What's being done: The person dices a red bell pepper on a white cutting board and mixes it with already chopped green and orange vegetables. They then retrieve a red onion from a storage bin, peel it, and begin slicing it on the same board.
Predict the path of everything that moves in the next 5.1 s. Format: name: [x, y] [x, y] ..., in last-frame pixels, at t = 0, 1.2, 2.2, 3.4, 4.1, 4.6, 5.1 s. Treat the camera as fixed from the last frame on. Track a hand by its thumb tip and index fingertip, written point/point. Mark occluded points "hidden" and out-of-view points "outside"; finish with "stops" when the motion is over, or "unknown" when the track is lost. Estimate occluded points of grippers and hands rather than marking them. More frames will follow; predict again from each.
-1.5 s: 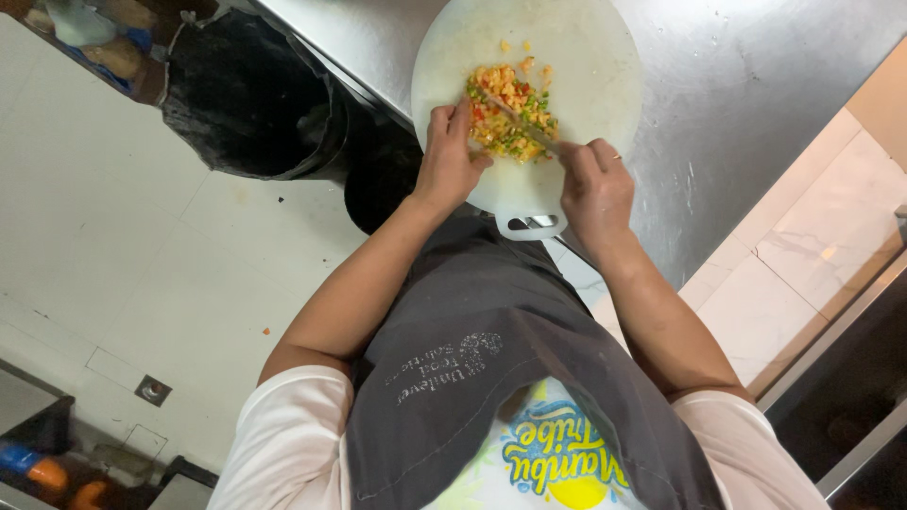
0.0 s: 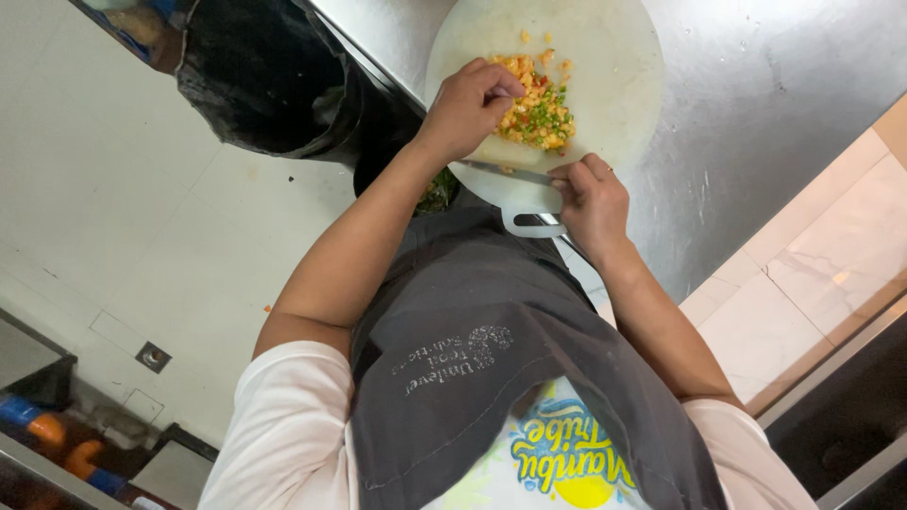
kitchen knife with dark handle: [522, 174] [610, 88] [570, 135] [589, 160] [591, 150] [586, 65] [551, 55]
left hand: [507, 99]/[515, 92] [467, 129]/[460, 73] [509, 146]/[579, 126] [508, 157]/[549, 138] [476, 109]/[488, 93] [487, 158]/[479, 142] [458, 139]/[457, 100]
right hand: [564, 183]/[560, 175] [632, 116]/[634, 113] [584, 170]/[592, 163] [619, 177]/[616, 185] [618, 136]/[621, 131] [622, 54]/[624, 46] [590, 44]/[588, 38]

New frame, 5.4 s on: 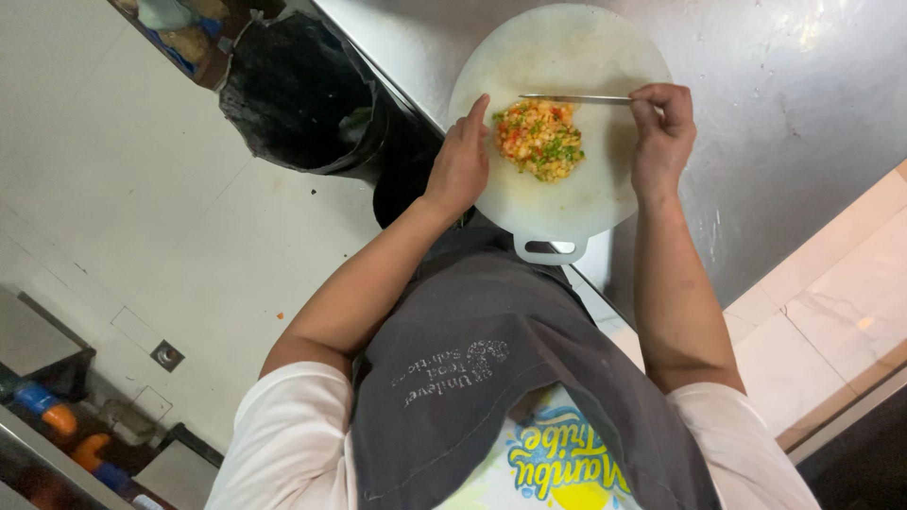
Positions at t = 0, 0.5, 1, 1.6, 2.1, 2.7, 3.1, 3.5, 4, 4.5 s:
kitchen knife with dark handle: [598, 98] [619, 143] [594, 155] [715, 166] [688, 219] [429, 209] [275, 206] [301, 103] [406, 102] [406, 102]
left hand: [478, 152]/[482, 93] [487, 153]/[487, 90] [524, 171]/[553, 151] [515, 171]/[498, 164] [478, 199]/[488, 172] [421, 239]/[420, 218] [301, 227]/[297, 215] [270, 53]/[227, 8] outside [199, 96]/[233, 77]
right hand: [634, 105]/[635, 102] [633, 157]/[636, 153] [616, 171]/[618, 168] [640, 213]/[649, 189] [612, 210]/[611, 182] [523, 146]/[526, 121] [452, 140]/[486, 104] [486, 97]/[509, 65] [516, 55]/[520, 22] [357, 110]/outside

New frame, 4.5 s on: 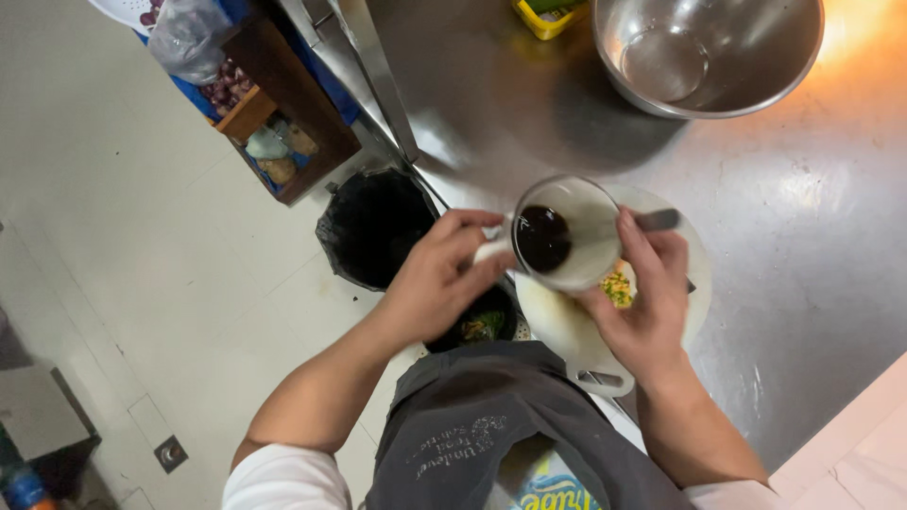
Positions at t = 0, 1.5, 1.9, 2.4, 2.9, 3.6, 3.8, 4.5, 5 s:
kitchen knife with dark handle: [649, 295] [649, 295] [649, 295] [649, 295] [649, 295] [654, 239] [666, 237] [635, 261] [646, 277]
white coffee mug with black lettering: [563, 234] outside hidden [521, 210] [479, 107] [519, 81] stops
left hand: [496, 267]/[506, 256] outside outside/[468, 469] [483, 236]/[486, 236] [458, 135]/[456, 129] [547, 294]/[544, 282] [559, 297]/[560, 284] [539, 302]/[543, 291] [596, 302]/[595, 279]
right hand: [573, 284]/[621, 221] [614, 96]/outside [634, 224]/[736, 142] [579, 384]/[624, 342] [646, 331]/[650, 313] [640, 294]/[647, 262] [649, 289]/[653, 262] [588, 294]/[588, 268] [600, 279]/[600, 267]

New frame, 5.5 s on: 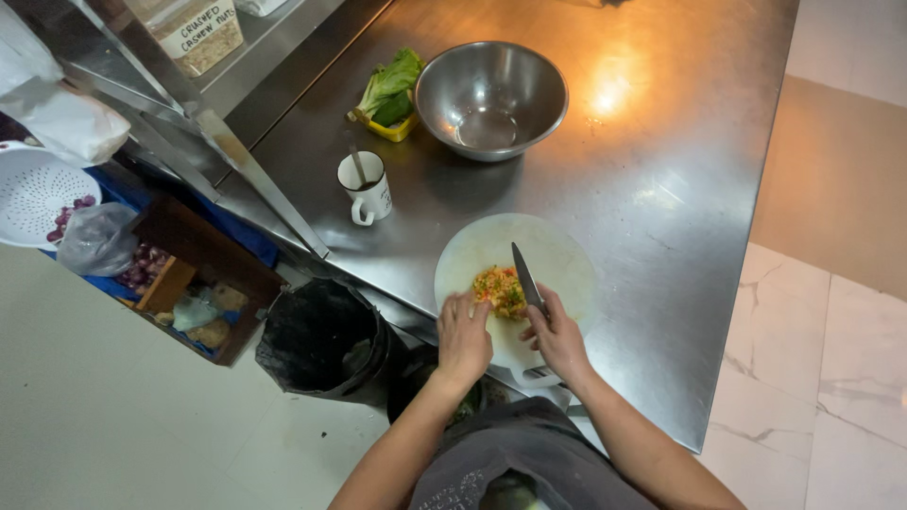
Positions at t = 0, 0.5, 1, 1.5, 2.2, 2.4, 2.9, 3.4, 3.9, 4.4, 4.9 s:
kitchen knife with dark handle: [530, 289] [533, 344] [676, 375] [873, 377] [732, 389] [656, 414] outside outside outside outside outside
left hand: [477, 330]/[487, 305] [499, 388]/[501, 370] [575, 405]/[571, 393] [737, 403]/[728, 394] [662, 402]/[653, 390] [576, 419]/[568, 404] [469, 499]/[465, 481] outside outside outside [3, 504]/[23, 487]
right hand: [527, 317]/[532, 292] [522, 376]/[520, 347] [614, 412]/[614, 376] [782, 412]/[765, 381] [679, 401]/[668, 371] [621, 416]/[615, 387] [548, 488]/[543, 446] outside outside outside/[300, 507] [162, 480]/[189, 442]

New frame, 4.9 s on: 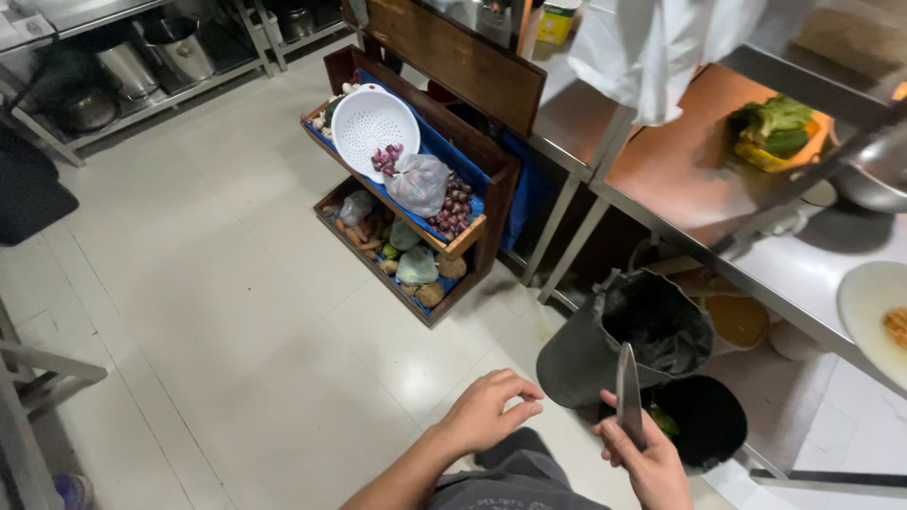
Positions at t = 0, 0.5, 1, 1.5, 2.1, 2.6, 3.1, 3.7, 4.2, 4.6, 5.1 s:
kitchen knife with dark handle: [629, 401] [466, 271] [334, 219] [274, 155] [307, 100] [329, 105] [335, 113] [321, 103] [323, 105] [321, 104] [315, 94]
left hand: [536, 409]/[535, 398] [391, 300]/[390, 295] [321, 238]/[318, 224] [246, 155]/[248, 151] [237, 96]/[240, 97] [260, 39]/[259, 41] [269, 35]/[268, 39] [273, 31]/[272, 36] [278, 34]/[276, 38] [280, 44]/[282, 48] [288, 57]/[288, 63]
right hand: [609, 426]/[608, 396] [455, 301]/[452, 278] [328, 227]/[319, 233] [260, 154]/[262, 160] [284, 105]/[296, 108] [305, 108]/[323, 109] [311, 115]/[331, 117] [297, 103]/[316, 105] [297, 101]/[320, 107] [296, 99]/[321, 104] [305, 94]/[320, 95]

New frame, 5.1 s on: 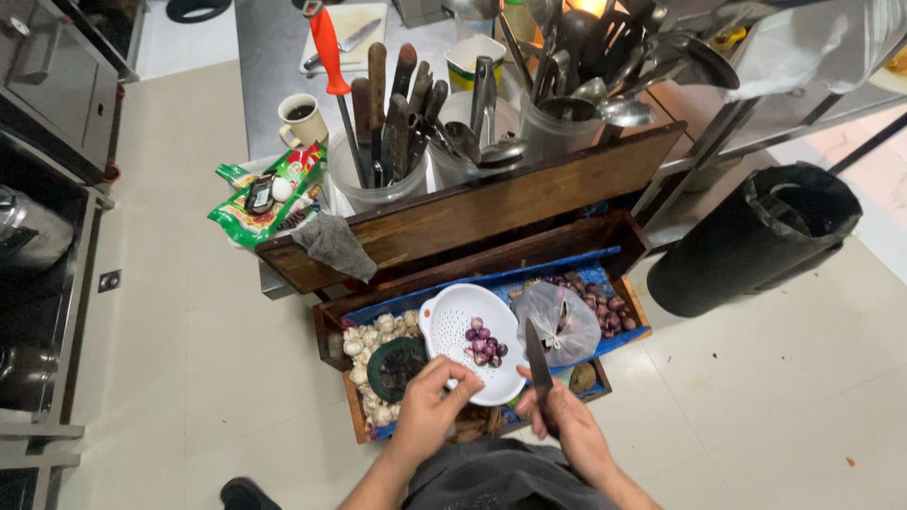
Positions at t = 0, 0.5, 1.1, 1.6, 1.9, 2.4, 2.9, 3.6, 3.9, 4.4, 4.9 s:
kitchen knife with dark handle: [539, 371] [525, 372] [501, 393] [506, 390] [503, 387] [516, 381] [499, 378] [519, 365] [521, 381] [544, 428] [677, 454]
left hand: [476, 383]/[476, 387] [483, 349]/[501, 335] [475, 375]/[490, 367] [483, 377]/[494, 370] [481, 377]/[495, 369] [478, 368]/[491, 357] [479, 373]/[491, 365] [476, 365]/[488, 352] [488, 367]/[492, 358] [481, 400]/[478, 403] [519, 434]/[517, 386]
right hand: [553, 385]/[523, 368] [531, 409]/[536, 342] [507, 428]/[507, 359] [515, 425]/[511, 363] [512, 422]/[509, 361] [530, 406]/[511, 345] [519, 416]/[504, 356] [540, 389]/[508, 346] [543, 387]/[494, 350] [567, 427]/[531, 387] [710, 460]/[663, 409]

